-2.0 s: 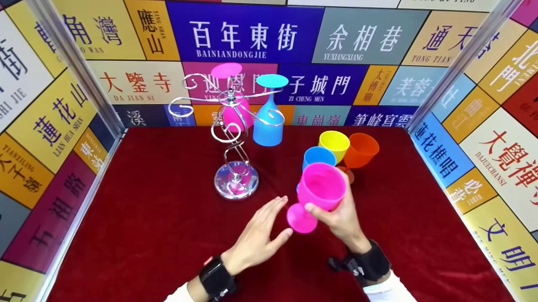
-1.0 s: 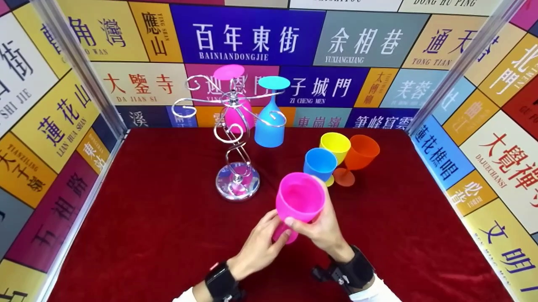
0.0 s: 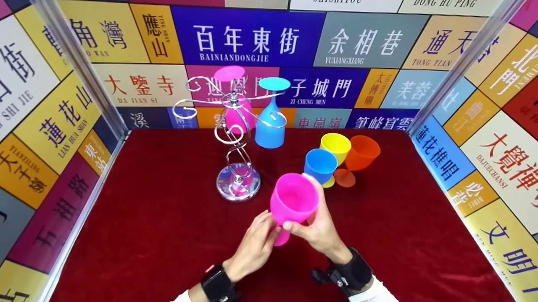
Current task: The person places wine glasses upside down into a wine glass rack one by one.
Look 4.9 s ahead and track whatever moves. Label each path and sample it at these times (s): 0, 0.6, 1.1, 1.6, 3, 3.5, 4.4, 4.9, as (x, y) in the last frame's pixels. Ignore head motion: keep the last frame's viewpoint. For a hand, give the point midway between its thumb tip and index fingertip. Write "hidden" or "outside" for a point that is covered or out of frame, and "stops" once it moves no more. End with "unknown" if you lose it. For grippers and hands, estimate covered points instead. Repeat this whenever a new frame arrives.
pink plastic wine glass: (293, 205) (282, 195) (284, 198) (288, 207) (292, 226) (292, 229) (291, 227) (292, 225)
left hand: (286, 222) (270, 214) (261, 213) (262, 212) (270, 214) (273, 217) (277, 213) (290, 213)
right hand: (299, 192) (320, 190) (329, 190) (334, 189) (298, 221) (295, 230) (295, 226) (294, 223)

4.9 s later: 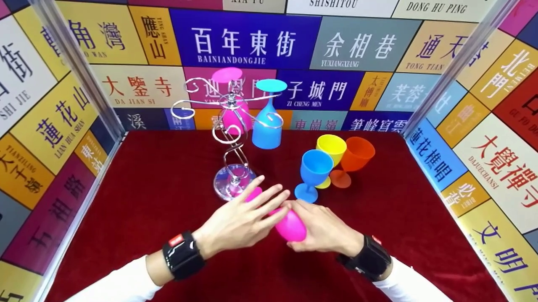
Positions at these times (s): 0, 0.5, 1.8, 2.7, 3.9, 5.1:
pink plastic wine glass: (288, 224) (292, 208) (305, 141) (270, 140) (261, 153) (272, 150)
left hand: (286, 212) (283, 209) (279, 221) (277, 228) (276, 231) (283, 231)
right hand: (290, 222) (292, 207) (307, 137) (275, 132) (264, 148) (276, 145)

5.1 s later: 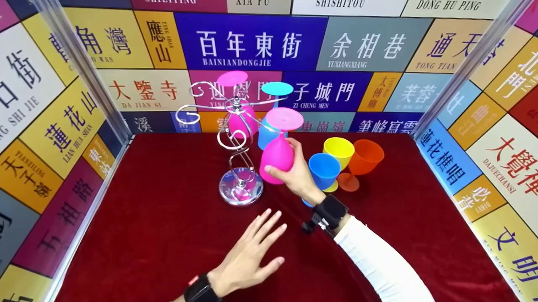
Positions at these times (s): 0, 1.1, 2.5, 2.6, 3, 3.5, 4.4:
left hand: (289, 237) (290, 238) (293, 218) (293, 219) (293, 224) stops
right hand: (282, 149) (299, 157) (337, 209) (346, 201) (381, 162) (385, 146) (372, 150)

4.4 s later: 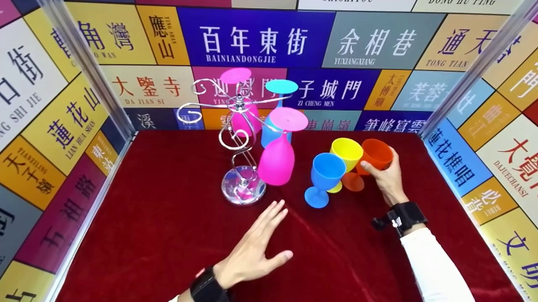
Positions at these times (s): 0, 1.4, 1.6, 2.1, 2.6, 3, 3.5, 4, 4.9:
orange plastic wine glass: (372, 159) (394, 163) (388, 165) (360, 177) (336, 190) (324, 196) (316, 201) (311, 204) (297, 207)
left hand: (293, 227) (293, 207) (293, 206) (294, 205) (299, 209) (306, 216) (305, 218) (298, 221) (279, 213)
right hand: (378, 150) (402, 148) (397, 152) (372, 163) (348, 176) (338, 182) (326, 188) (321, 191) (350, 180)

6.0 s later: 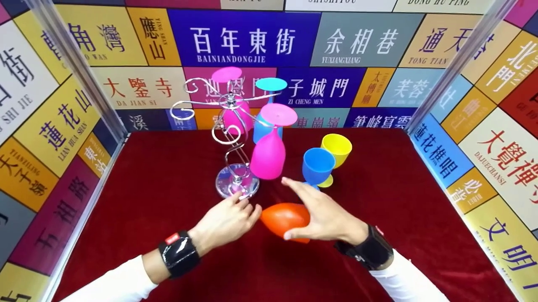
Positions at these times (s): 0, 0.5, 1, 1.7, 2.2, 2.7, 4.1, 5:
orange plastic wine glass: (282, 220) (278, 221) (277, 221) (273, 229) (270, 233) (268, 234) (268, 221) (274, 190)
left hand: (261, 206) (261, 207) (264, 207) (279, 189) (286, 192) (278, 187) (244, 183) (251, 192)
right hand: (289, 202) (279, 218) (279, 218) (275, 226) (268, 230) (269, 232) (270, 218) (275, 185)

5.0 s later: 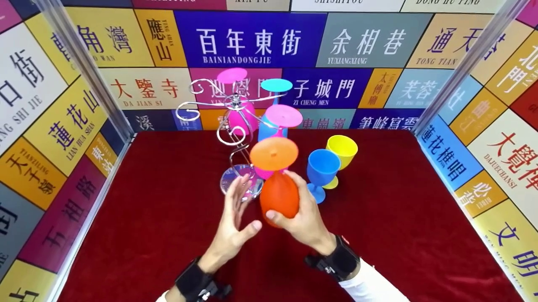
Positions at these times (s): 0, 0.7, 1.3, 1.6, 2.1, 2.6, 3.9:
orange plastic wine glass: (278, 192) (267, 167) (247, 153) (243, 150) (235, 149) (232, 154) (235, 171)
left hand: (255, 193) (255, 199) (255, 214) stops
right hand: (280, 187) (269, 160) (248, 148) (246, 143) (239, 141) (235, 147) (238, 166)

